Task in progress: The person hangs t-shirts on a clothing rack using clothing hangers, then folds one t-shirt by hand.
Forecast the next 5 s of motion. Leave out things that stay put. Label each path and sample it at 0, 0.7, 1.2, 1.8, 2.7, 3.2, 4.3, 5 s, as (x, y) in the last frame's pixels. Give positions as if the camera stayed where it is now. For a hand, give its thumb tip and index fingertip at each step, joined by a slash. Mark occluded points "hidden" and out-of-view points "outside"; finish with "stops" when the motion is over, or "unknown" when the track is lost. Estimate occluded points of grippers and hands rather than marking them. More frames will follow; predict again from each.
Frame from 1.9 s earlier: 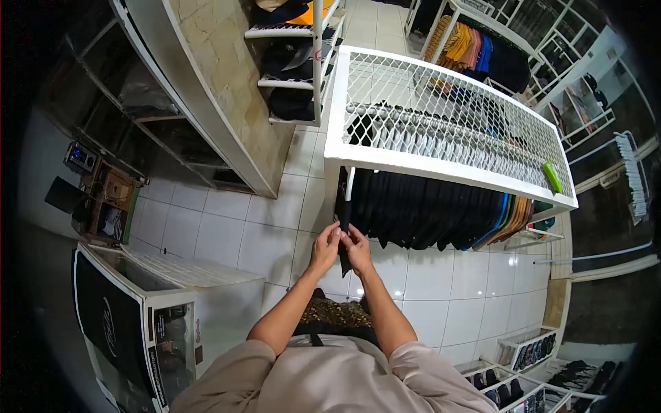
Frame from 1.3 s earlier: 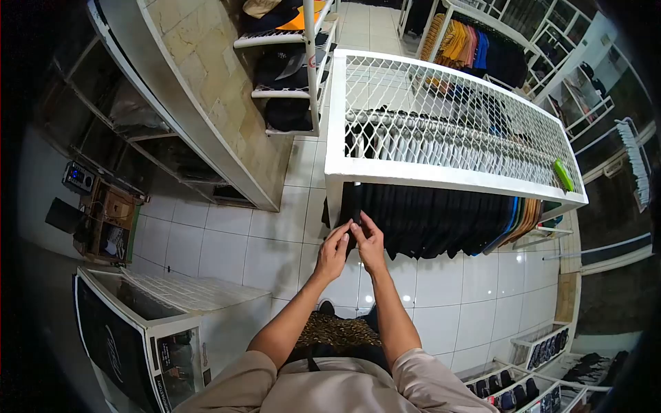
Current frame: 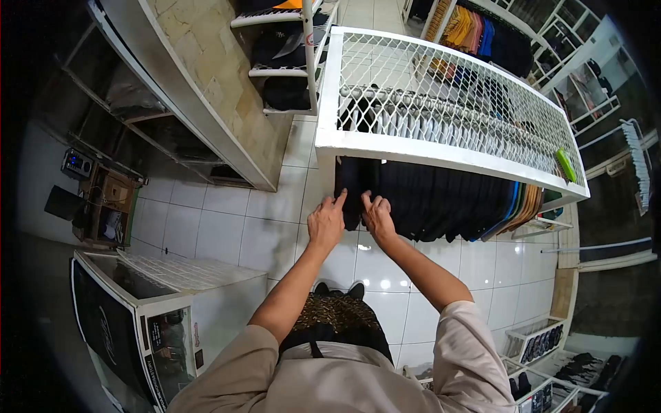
left hand: (340, 209)/(345, 189) (346, 233)/(349, 209) (338, 246)/(335, 230) (323, 231)/(320, 222) (350, 206)/(340, 180) (360, 196)/(357, 163) (391, 279)/(387, 263) (517, 289)/(518, 279)
right hand: (369, 210)/(375, 198) (363, 232)/(367, 225) (388, 250)/(391, 247) (346, 208)/(353, 197) (368, 199)/(373, 190) (375, 200)/(382, 186) (427, 273)/(433, 260) (535, 302)/(540, 298)

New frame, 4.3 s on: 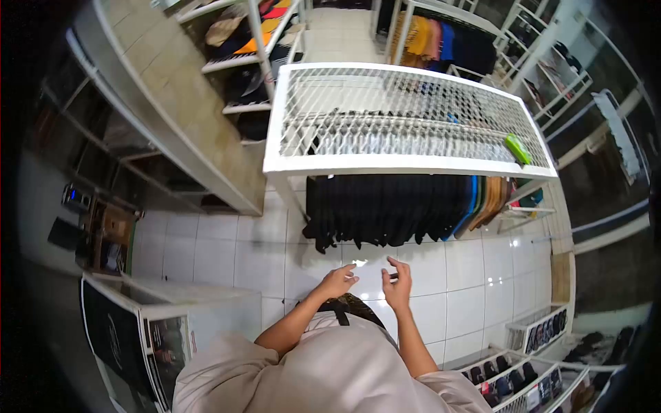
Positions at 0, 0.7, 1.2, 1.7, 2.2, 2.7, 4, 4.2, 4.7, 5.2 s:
left hand: (356, 279)/(353, 266) (486, 278)/(488, 268) (544, 260)/(545, 255) (572, 239)/(572, 237) (577, 215)/(576, 212) (583, 195)/(579, 192) (540, 125)/(535, 124) (518, 114)/(513, 114) (480, 115)/(475, 110) (477, 106)/(475, 108)
right hand: (385, 270)/(389, 258) (510, 289)/(515, 284) (558, 280)/(559, 277) (580, 258)/(581, 256) (585, 233)/(584, 230) (590, 195)/(589, 193) (536, 120)/(533, 120) (515, 110)/(513, 111) (489, 106)/(487, 107) (481, 110)/(478, 112)

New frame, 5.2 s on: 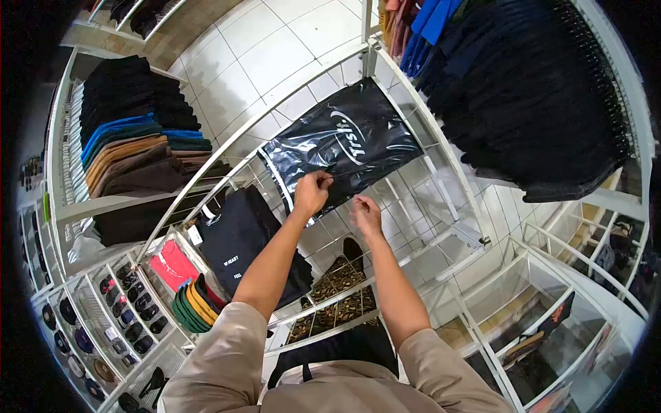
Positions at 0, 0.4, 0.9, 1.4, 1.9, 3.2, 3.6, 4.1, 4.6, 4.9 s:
black plastic mailer bag with white logo: (342, 148) (341, 147) (339, 143) (338, 167) (237, 306) (169, 393) (139, 377) (110, 341) (86, 300) (67, 261)
left hand: (329, 181)/(327, 178) (324, 176)/(321, 174) (322, 178)/(321, 175) (335, 222)/(331, 212) (219, 328)/(227, 321) (174, 408)/(173, 400) (143, 390)/(141, 382) (105, 349)/(106, 344) (76, 304)/(77, 300) (57, 265)/(58, 260)
right hand: (352, 199)/(353, 196) (356, 180)/(369, 184) (337, 165)/(350, 168) (344, 189)/(354, 182) (227, 329)/(218, 311) (154, 386)/(151, 384) (124, 372)/(123, 368) (98, 341)/(97, 337) (76, 302)/(75, 295) (58, 263)/(57, 257)

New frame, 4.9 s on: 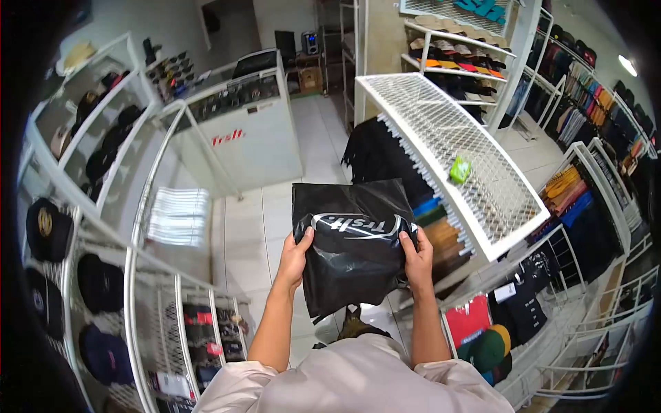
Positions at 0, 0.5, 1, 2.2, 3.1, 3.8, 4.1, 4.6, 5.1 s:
black plastic mailer bag with white logo: (352, 246) (387, 138) (399, 114) (406, 93) (407, 96) (410, 104) (407, 102) (388, 85) (377, 82)
black t-shirt with red and blue graffiti print: hidden hidden hidden hidden hidden (463, 158) (458, 148) (446, 135) (446, 135)
left hand: (310, 225)/(317, 223) (355, 115)/(357, 117) (379, 88)/(382, 90) (378, 80)/(377, 78) (378, 78)/(378, 79) (376, 77)/(376, 79) (376, 76)/(374, 77) (362, 75)/(362, 64) (358, 93)/(363, 90)
right hand: (402, 232)/(398, 223) (431, 129)/(427, 129) (432, 101)/(439, 104) (419, 111)/(423, 114) (421, 120)/(428, 125) (476, 138)/(485, 144) (455, 131)/(466, 132) (380, 111)/(394, 112) (370, 103)/(369, 113)

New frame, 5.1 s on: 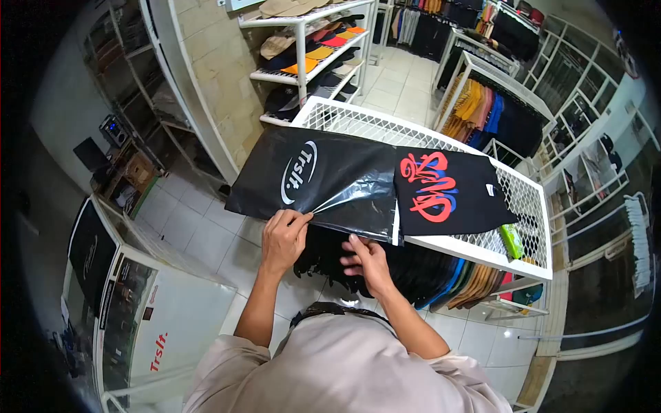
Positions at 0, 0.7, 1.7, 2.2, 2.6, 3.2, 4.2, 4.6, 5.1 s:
black plastic mailer bag with white logo: (318, 182) (305, 278) (164, 322) (128, 307) (97, 273) (114, 254) (97, 256) stops
left hand: (305, 225)/(310, 215) (300, 312)/(289, 303) (126, 363)/(123, 354) (114, 349)/(106, 339) (68, 305)/(63, 297) (78, 265)/(77, 268) (83, 290)/(83, 296) (91, 300)/(88, 302) (92, 309)/(92, 310)
right hand: (352, 236)/(350, 242) (303, 268)/(311, 269) (134, 284)/(130, 281) (105, 269)/(107, 267) (70, 219)/(75, 216) (94, 206)/(99, 202) (100, 233)/(106, 219) (110, 244)/(110, 232) (112, 248)/(114, 237)

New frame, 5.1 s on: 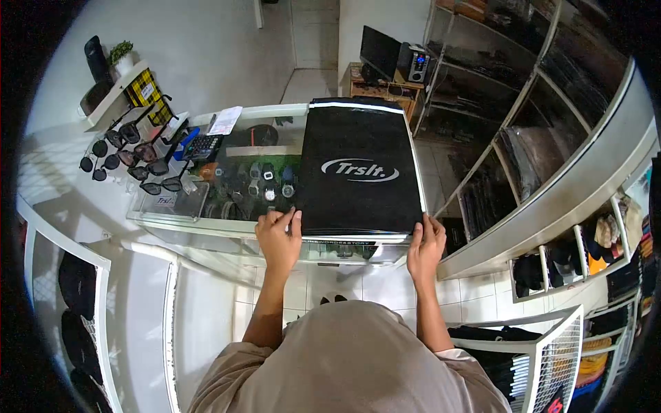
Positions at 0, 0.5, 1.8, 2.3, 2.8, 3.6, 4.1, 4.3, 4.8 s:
black t-shirt with red and blue graffiti print: (555, 403) (555, 403) outside outside (540, 412) (532, 405) (565, 406) (559, 391) (555, 406)
left hand: (299, 215)/(294, 210) (318, 283)/(317, 271) outside/(557, 406) (562, 397)/(565, 392) (539, 412)/(548, 400) (567, 383)/(566, 379) unknown
right hand: (419, 226)/(426, 215) (436, 309)/(445, 296) outside outside outside outside unknown

